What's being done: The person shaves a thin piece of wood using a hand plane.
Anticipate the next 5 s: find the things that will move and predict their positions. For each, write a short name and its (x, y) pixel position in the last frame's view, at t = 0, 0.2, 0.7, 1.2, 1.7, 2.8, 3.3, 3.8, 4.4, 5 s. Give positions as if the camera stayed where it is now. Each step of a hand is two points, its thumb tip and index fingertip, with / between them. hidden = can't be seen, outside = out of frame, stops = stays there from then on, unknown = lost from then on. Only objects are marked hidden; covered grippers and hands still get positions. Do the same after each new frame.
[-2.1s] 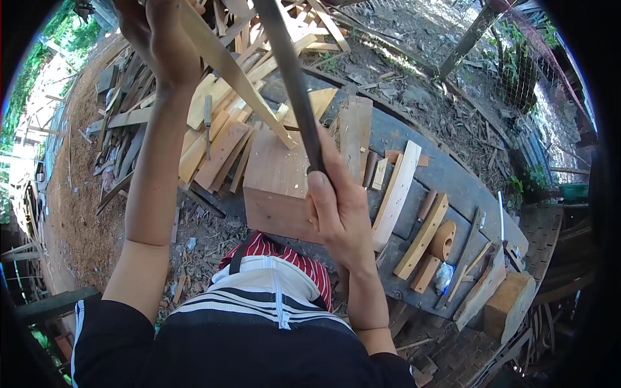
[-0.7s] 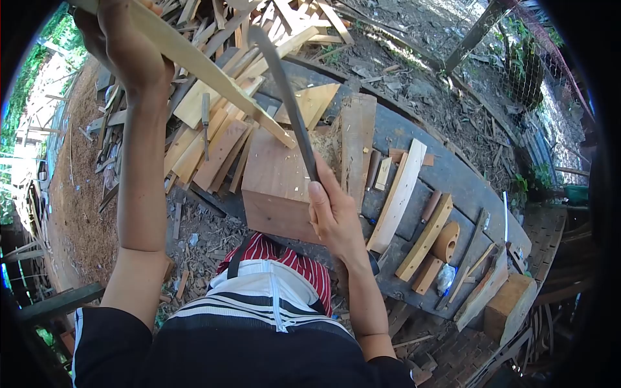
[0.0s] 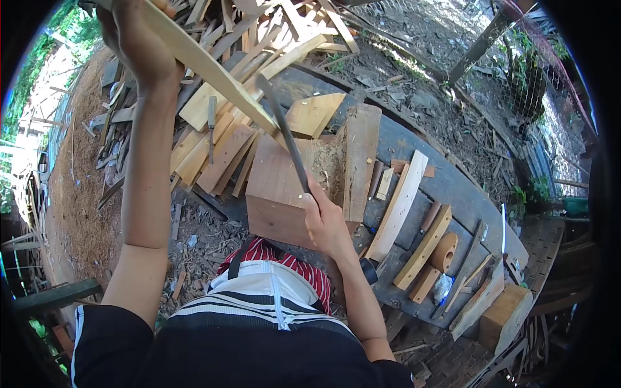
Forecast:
long curved pale wooden piece: (184, 48) (181, 53) (169, 62) (169, 66) (164, 70) (172, 67) (173, 61) (162, 65) (159, 63) (177, 74)
long dark machete blade: (289, 139) (300, 141) (271, 132) (292, 133) (304, 130) (283, 140) (289, 146) (293, 147) (290, 149) (303, 119)
left hand: outside/(126, 1) outside/(125, 7) (109, 7)/(112, 20) (102, 14)/(111, 25) (96, 22)/(107, 32) (98, 19)/(110, 26) (102, 36)/(115, 19) (98, 17)/(107, 9) (90, 9)/(99, 6) (104, 5)/outside
right hand: (309, 198)/(310, 170) (316, 204)/(315, 183) (301, 194)/(303, 158) (309, 201)/(310, 172) (316, 202)/(320, 176) (301, 199)/(302, 171) (303, 203)/(309, 178) (309, 198)/(313, 172) (304, 200)/(307, 173) (310, 209)/(320, 168)

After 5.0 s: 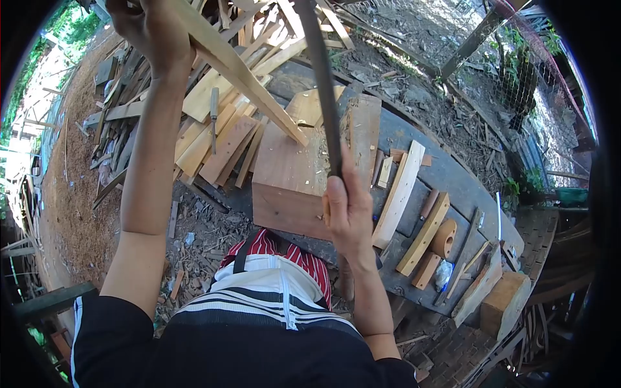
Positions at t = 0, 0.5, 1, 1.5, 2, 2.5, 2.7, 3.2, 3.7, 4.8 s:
long curved pale wooden piece: (212, 45) (212, 48) (196, 39) (185, 51) (165, 51) (167, 67) (156, 70) (148, 71) (145, 77) (161, 64)
long dark machete blade: (326, 97) (311, 93) (303, 92) (283, 93) (305, 156) (262, 77) (258, 117) (263, 116) (302, 149) (272, 115)
left hand: outside outside outside outside/(128, 4) (105, 9)/outside (120, 13)/(119, 9) (116, 31)/(109, 26) (123, 33)/(113, 28) (123, 35)/(111, 29) (139, 15)/(125, 10)
right hand: (333, 181)/(341, 142) (324, 178)/(327, 137) (329, 179)/(328, 139) (313, 184)/(309, 145) (318, 194)/(321, 173) (302, 184)/(300, 140) (291, 182)/(287, 150) (293, 184)/(290, 157) (321, 194)/(320, 176) (299, 182)/(298, 151)

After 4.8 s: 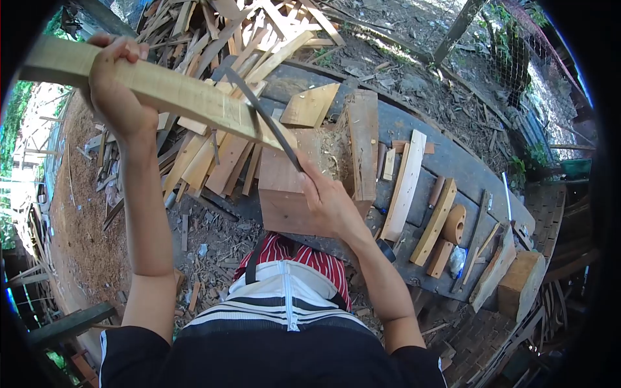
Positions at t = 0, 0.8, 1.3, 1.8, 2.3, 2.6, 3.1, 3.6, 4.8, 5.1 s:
long curved pale wooden piece: (153, 85) (154, 86) (159, 86) (181, 77) (185, 76) (193, 73) (192, 67) (186, 74) (159, 91) (168, 84)
long dark machete blade: (269, 121) (299, 63) (284, 69) (307, 105) (310, 128) (287, 108) (287, 75) (298, 75) (280, 117) (281, 78)
left hand: (125, 41)/(111, 38) (125, 40)/(114, 34) (132, 41)/(114, 36) (152, 27)/(135, 18) (146, 27)/(138, 11) (157, 27)/(148, 3) (169, 15)/outside (147, 22)/(130, 15) (128, 54)/(114, 52) (135, 42)/(124, 38)
right hand: (303, 184)/(299, 153) (321, 146)/(316, 86) (320, 153)/(311, 107) (332, 165)/(328, 136) (329, 180)/(327, 157) (319, 167)/(314, 141) (319, 162)/(320, 119) (326, 159)/(316, 121) (307, 164)/(306, 139) (313, 151)/(306, 111)

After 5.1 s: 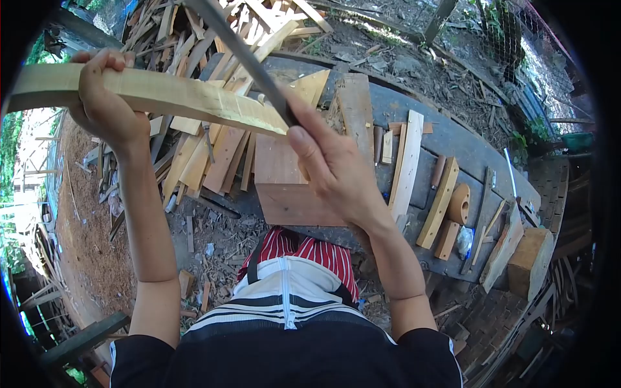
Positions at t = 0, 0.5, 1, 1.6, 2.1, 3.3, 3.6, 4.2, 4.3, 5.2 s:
long curved pale wooden piece: (144, 91) (158, 76) (173, 57) (180, 49) (184, 46) (189, 48) (180, 51) (182, 49) (186, 50) (178, 52)
long dark machete blade: (254, 68) (296, 98) (277, 78) (289, 53) (288, 65) (320, 42) (296, 101) (298, 96) (301, 46) (301, 109)
left hand: (106, 56)/(95, 54) (121, 32)/(104, 32) (142, 4)/(123, 2) (159, 1)/outside outside outside (151, 11)/(127, 5) (150, 7)/(130, 1) (155, 3)/outside (147, 2)/outside
right hand: (296, 140)/(286, 99) (326, 154)/(320, 129) (317, 136)/(310, 109) (327, 126)/(319, 88) (326, 138)/(321, 103) (352, 106)/(337, 72) (328, 145)/(320, 127) (329, 140)/(324, 116) (337, 121)/(326, 88) (325, 153)/(319, 138)

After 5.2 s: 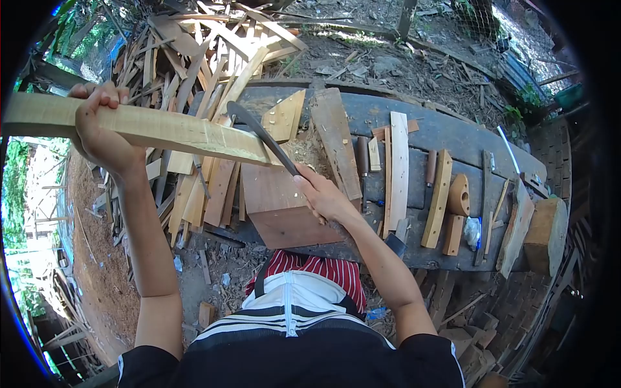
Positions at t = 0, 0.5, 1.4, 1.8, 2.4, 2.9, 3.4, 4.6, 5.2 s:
long curved pale wooden piece: (136, 125) (136, 120) (151, 121) (153, 112) (156, 116) (152, 122) (148, 121) stops
long dark machete blade: (268, 140) (289, 153) (263, 85) (255, 111) (269, 83) (265, 95) (255, 89) (256, 97) (288, 149)
left hand: (100, 92)/(88, 92) (112, 85)/(93, 82) (110, 87)/(93, 78) (124, 75)/(102, 68) (122, 79)/(100, 74) (109, 92)/(93, 82) (111, 91)/(94, 82) (112, 92)/(93, 87) (112, 96)/(93, 90)
right hand: (296, 178)/(292, 163) (311, 183)/(310, 165) (298, 141)/(287, 110) (296, 156)/(286, 129) (300, 144)/(290, 113) (304, 153)/(295, 129) (297, 153)/(288, 127) (297, 160)/(287, 124) (305, 174)/(302, 154)

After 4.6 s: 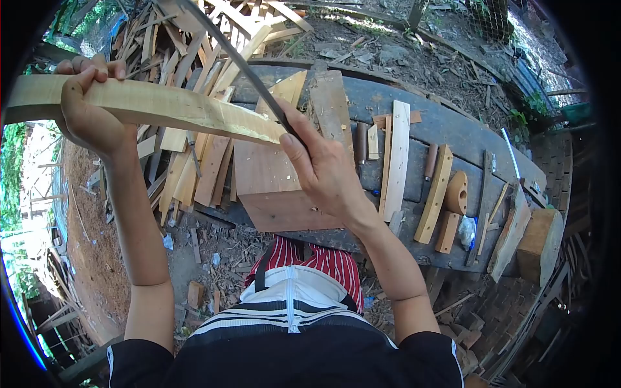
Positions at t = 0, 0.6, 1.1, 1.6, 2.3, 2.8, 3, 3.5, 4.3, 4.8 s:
long curved pale wooden piece: (131, 102) (128, 102) (112, 161) (100, 138) (103, 128) (108, 135) (107, 142) (101, 176) (97, 158) (100, 149)
long dark machete blade: (247, 73) (281, 130) (277, 142) (247, 125) (227, 93) (242, 110) (236, 113) (260, 137) (204, 105) (220, 105)
left hand: (93, 69)/(75, 66) (93, 74)/(75, 69) (79, 152)/(62, 152) (67, 124)/(56, 121) (66, 122)/(52, 112) (65, 130)/(50, 121) (64, 144)/(48, 132) (60, 179)/(45, 165) (68, 145)/(47, 141) (69, 143)/(49, 131)
right hand: (289, 143)/(280, 104) (299, 158)/(297, 137) (296, 166)/(292, 146) (281, 155)/(278, 141) (261, 134)/(258, 114) (279, 151)/(273, 133) (274, 155)/(272, 137) (284, 161)/(281, 145) (253, 157)/(246, 132) (264, 154)/(260, 132)

